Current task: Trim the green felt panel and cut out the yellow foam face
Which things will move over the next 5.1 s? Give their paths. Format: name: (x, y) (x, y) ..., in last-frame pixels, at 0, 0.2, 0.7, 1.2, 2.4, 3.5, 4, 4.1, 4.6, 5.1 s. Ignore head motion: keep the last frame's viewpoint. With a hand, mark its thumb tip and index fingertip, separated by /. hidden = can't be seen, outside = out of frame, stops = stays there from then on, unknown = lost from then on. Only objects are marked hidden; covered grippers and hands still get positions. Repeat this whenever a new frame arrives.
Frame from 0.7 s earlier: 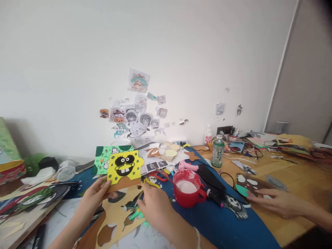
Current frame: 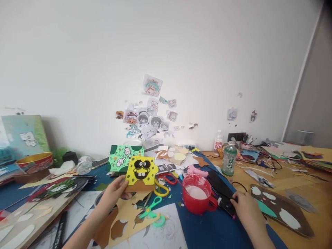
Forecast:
yellow SpongeBob face cutout: (142, 173) (142, 174) (140, 175) (138, 179) (129, 168) (124, 170) stops
pink glue gun: (198, 172) (198, 172) (198, 172) (198, 172) (198, 172) (198, 172) (198, 172) (193, 170) (200, 153) (196, 153)
thin wooden stick: hidden hidden (137, 182) (140, 180) (132, 192) (146, 198) hidden hidden hidden hidden
left hand: (132, 179)/(131, 176) (132, 180)/(131, 177) (134, 183)/(131, 177) (137, 187)/(135, 190) (123, 177)/(118, 169) (125, 177)/(123, 182) (125, 177)/(123, 180) (125, 177)/(123, 181) (125, 177)/(123, 181) (124, 175)/(123, 179)
right hand: (234, 199)/(232, 200) (240, 192)/(237, 196) (137, 190)/(134, 189) (143, 181)/(141, 180) (134, 196)/(133, 198) (149, 189)/(149, 192) (194, 171)/(195, 170) (195, 171)/(195, 169) (200, 157)/(199, 153) (196, 152)/(195, 155)

